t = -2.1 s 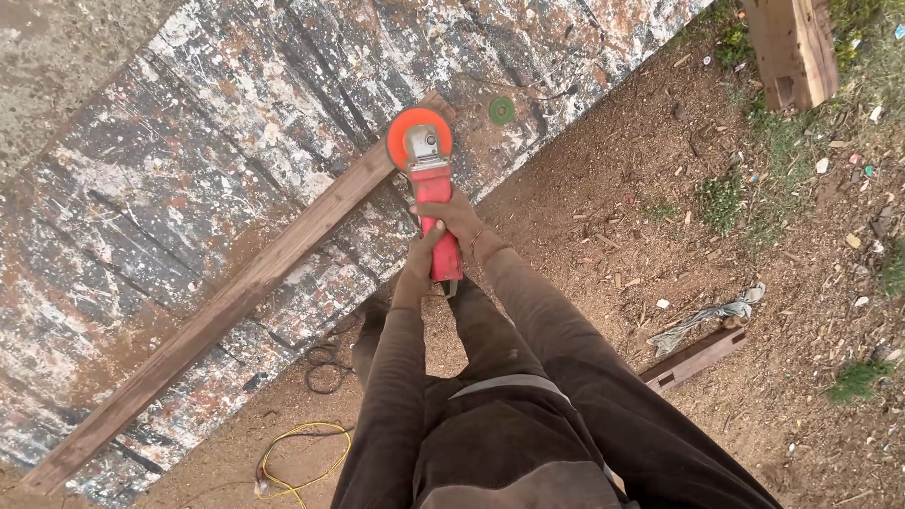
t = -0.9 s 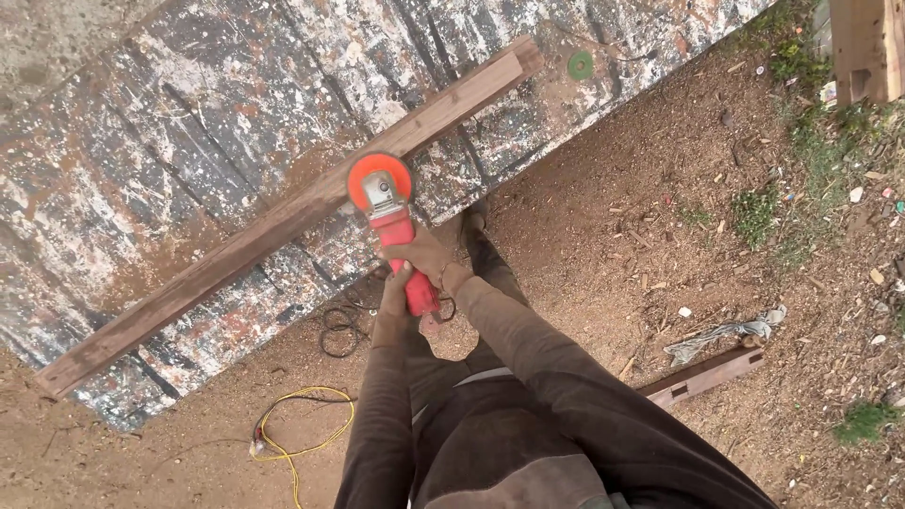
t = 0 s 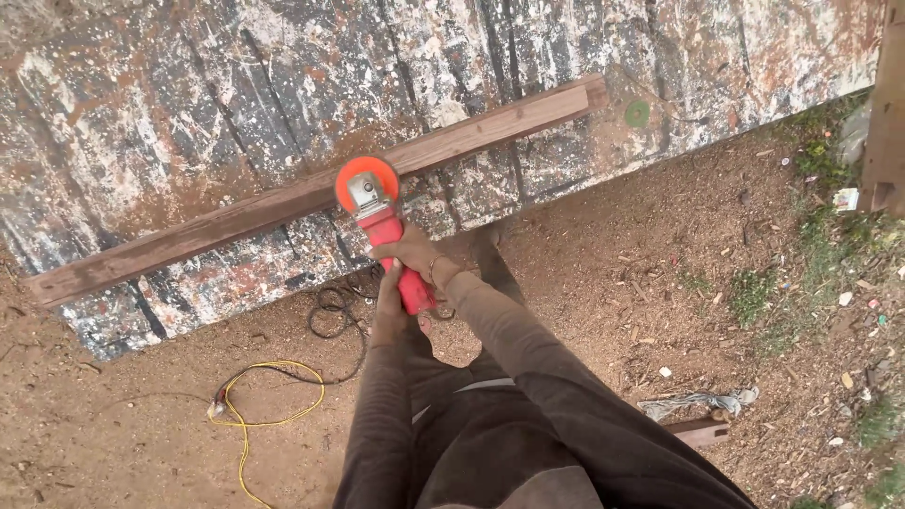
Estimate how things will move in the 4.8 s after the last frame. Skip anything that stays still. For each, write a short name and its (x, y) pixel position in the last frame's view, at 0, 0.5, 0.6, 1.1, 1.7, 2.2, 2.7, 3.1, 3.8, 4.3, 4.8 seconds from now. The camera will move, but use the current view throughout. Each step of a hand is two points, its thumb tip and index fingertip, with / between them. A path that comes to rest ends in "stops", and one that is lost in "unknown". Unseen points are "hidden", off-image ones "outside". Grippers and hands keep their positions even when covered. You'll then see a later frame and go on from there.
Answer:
red angle grinder with orange disc: (383, 230) (491, 216) (513, 216) (514, 213) (412, 271) (284, 325) (388, 281) (354, 268) (342, 281) (348, 265) (339, 271)
left hand: (399, 259)/(417, 249) (491, 248)/(499, 259) (508, 253)/(513, 267) (511, 257)/(514, 257) (433, 304)/(445, 297) (315, 341)/(333, 327) (405, 309)/(419, 291) (380, 291)/(408, 282) (363, 305)/(391, 289) (381, 286)/(411, 275) (363, 296)/(395, 280)
right hand: (373, 250)/(384, 227) (474, 233)/(478, 223) (490, 231)/(493, 220) (492, 239)/(493, 228) (390, 298)/(393, 285) (271, 358)/(275, 339) (373, 309)/(376, 297) (339, 293)/(341, 282) (337, 302)/(339, 295) (334, 293)/(334, 283) (333, 290)/(339, 289)

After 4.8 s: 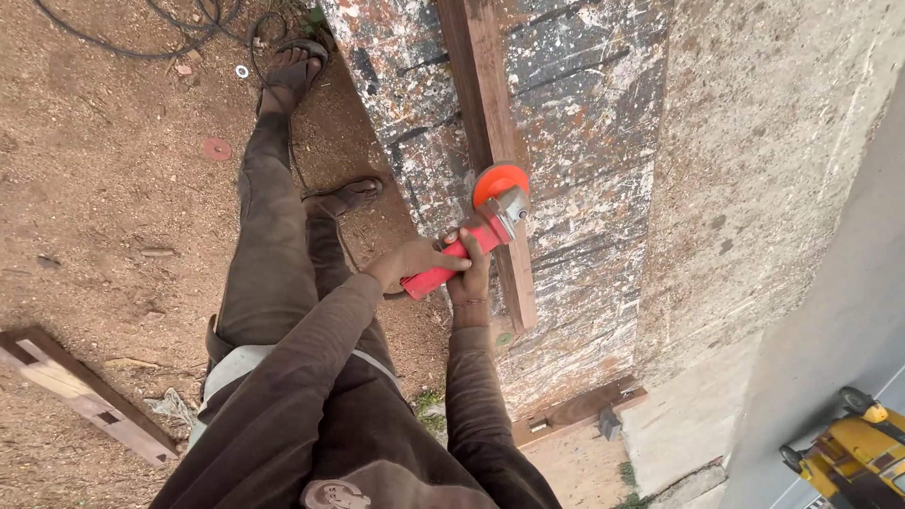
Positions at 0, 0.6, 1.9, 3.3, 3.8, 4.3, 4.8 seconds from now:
red angle grinder with orange disc: (479, 235) (472, 190) (452, 106) (480, 196) (468, 227) (452, 87) (454, 174)
left hand: (463, 265)/(448, 266) (456, 223)/(446, 227) (438, 150)/(431, 162) (464, 224)/(452, 229) (448, 254)/(423, 249) (441, 132)/(428, 153) (443, 201)/(425, 212)
right hand: (466, 232)/(460, 231) (457, 188)/(454, 187) (435, 111)/(434, 106) (468, 190)/(464, 188) (454, 216)/(445, 213) (432, 83)/(442, 73) (442, 161)/(442, 153)

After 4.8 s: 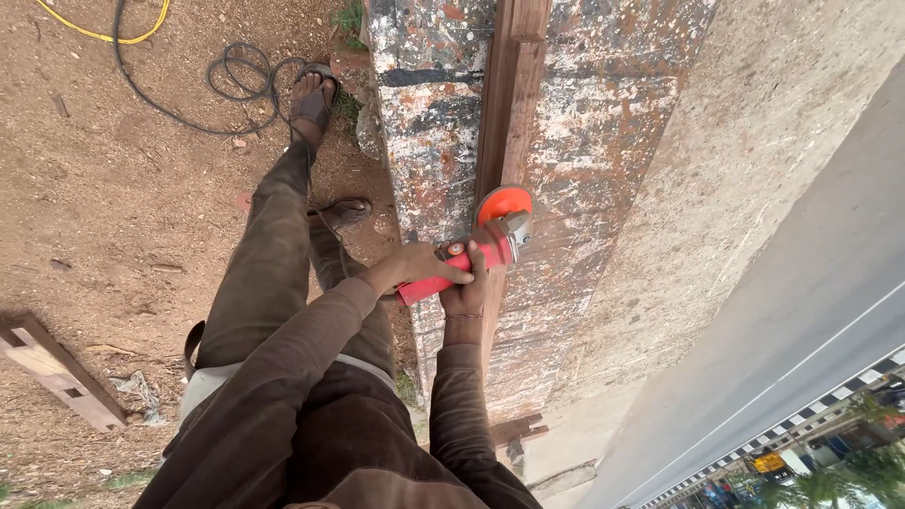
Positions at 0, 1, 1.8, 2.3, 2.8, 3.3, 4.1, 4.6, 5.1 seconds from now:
red angle grinder with orange disc: (478, 253) (484, 160) (466, 247) (491, 163) (471, 222) (509, 148) (492, 144) (462, 259) (419, 428)
long brown wooden beam: (495, 276) (495, 276) (495, 276) (495, 276) (495, 276) (495, 276) (495, 276) (495, 276) (546, 252)
left hand: (464, 279)/(437, 274) (465, 204)/(451, 207) (446, 273)/(424, 269) (472, 200)/(456, 202) (452, 247)/(434, 244) (481, 183)/(460, 189) (452, 178)/(427, 178) (432, 281)/(418, 266) (460, 231)/(497, 209)
right hand: (473, 244)/(471, 231) (467, 162)/(474, 148) (455, 240)/(451, 232) (478, 161)/(475, 158) (463, 211)/(461, 206) (498, 146)/(499, 141) (485, 136)/(484, 129) (459, 257)/(459, 248) (427, 427)/(419, 416)

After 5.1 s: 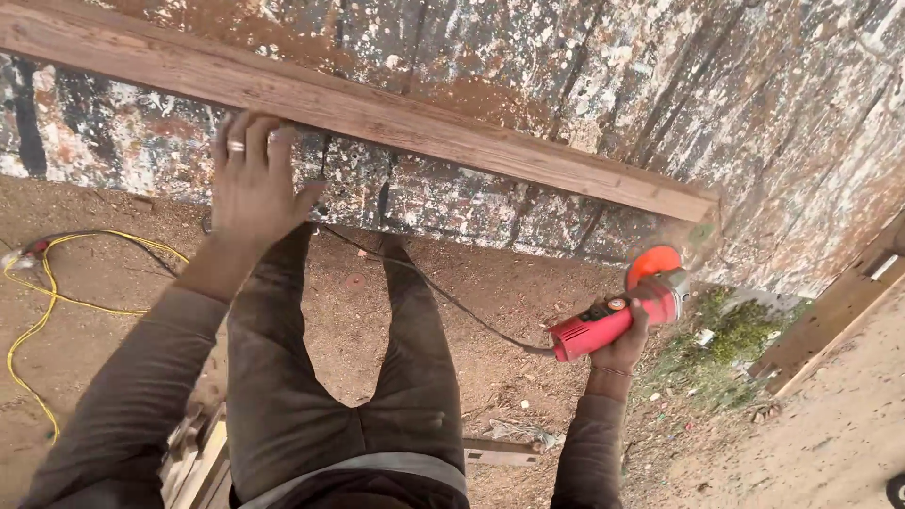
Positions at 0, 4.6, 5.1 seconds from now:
red angle grinder with orange disc: (629, 308) (553, 350) (510, 207)
long brown wooden beam: (325, 102) outside (198, 62)
left hand: (320, 185)/(290, 128) (248, 24)/outside (473, 260)/(445, 232)
right hand: (635, 301)/(621, 294) (552, 357)/(528, 342) (500, 218)/(499, 201)

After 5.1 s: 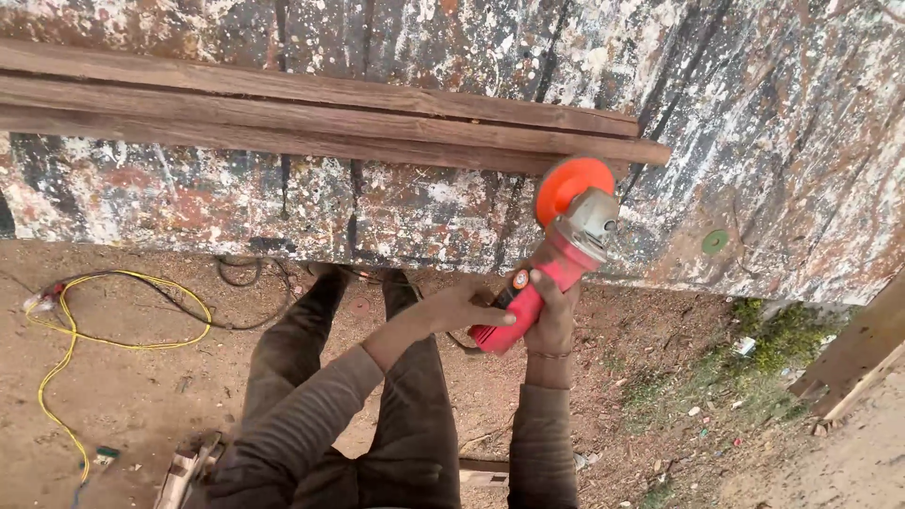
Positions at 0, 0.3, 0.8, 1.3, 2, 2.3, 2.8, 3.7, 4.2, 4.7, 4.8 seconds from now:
red angle grinder with orange disc: (553, 262) (546, 248) (342, 208) (385, 222) (445, 246) (537, 252) (559, 263) (534, 247) (296, 220) (565, 273) (593, 278)
left hand: (509, 318)/(485, 282) (539, 292)/(520, 266) (347, 254)/(354, 233) (381, 260)/(391, 250) (445, 282)/(439, 269) (524, 281)/(516, 274) (543, 297)/(536, 281) (518, 289)/(507, 273) (305, 262)/(323, 248) (554, 309)/(541, 290) (577, 312)/(557, 285)
right hand: (540, 275)/(542, 254) (527, 254)/(530, 237) (306, 229)/(326, 201) (348, 248)/(367, 215) (439, 273)/(456, 237) (523, 268)/(532, 241) (550, 278)/(557, 252) (512, 264)/(520, 243) (271, 251)/(289, 214) (546, 285)/(547, 266) (572, 284)/(576, 264)

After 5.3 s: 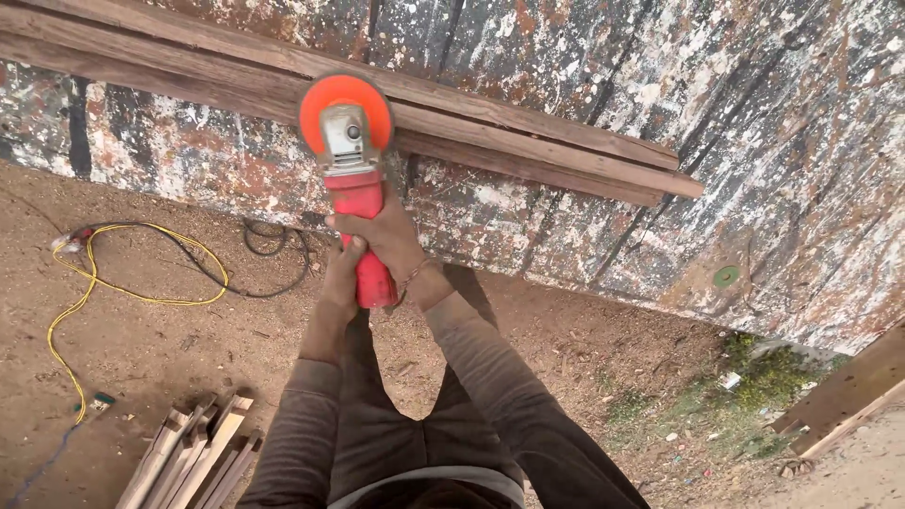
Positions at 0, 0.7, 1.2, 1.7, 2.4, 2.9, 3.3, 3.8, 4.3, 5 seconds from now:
red angle grinder with orange disc: (356, 194) (606, 224) (630, 214) (452, 196) (226, 155) (412, 160) (220, 148) (336, 173) (292, 135) (419, 152)
left hand: (363, 237)/(374, 229) (581, 257)/(567, 248) (612, 254)/(596, 244) (450, 234)/(443, 222) (254, 196)/(278, 191) (406, 206)/(413, 189) (246, 192)/(266, 187) (347, 211)/(366, 211) (296, 177)/(318, 167) (417, 186)/(431, 186)
right hand: (341, 219)/(361, 180) (597, 228)/(603, 207) (614, 229)/(613, 212) (423, 207)/(432, 185) (188, 185)/(204, 159) (384, 168)/(386, 163) (174, 170)/(195, 140) (295, 190)/(306, 173) (254, 152)/(265, 137) (383, 159)/(388, 150)

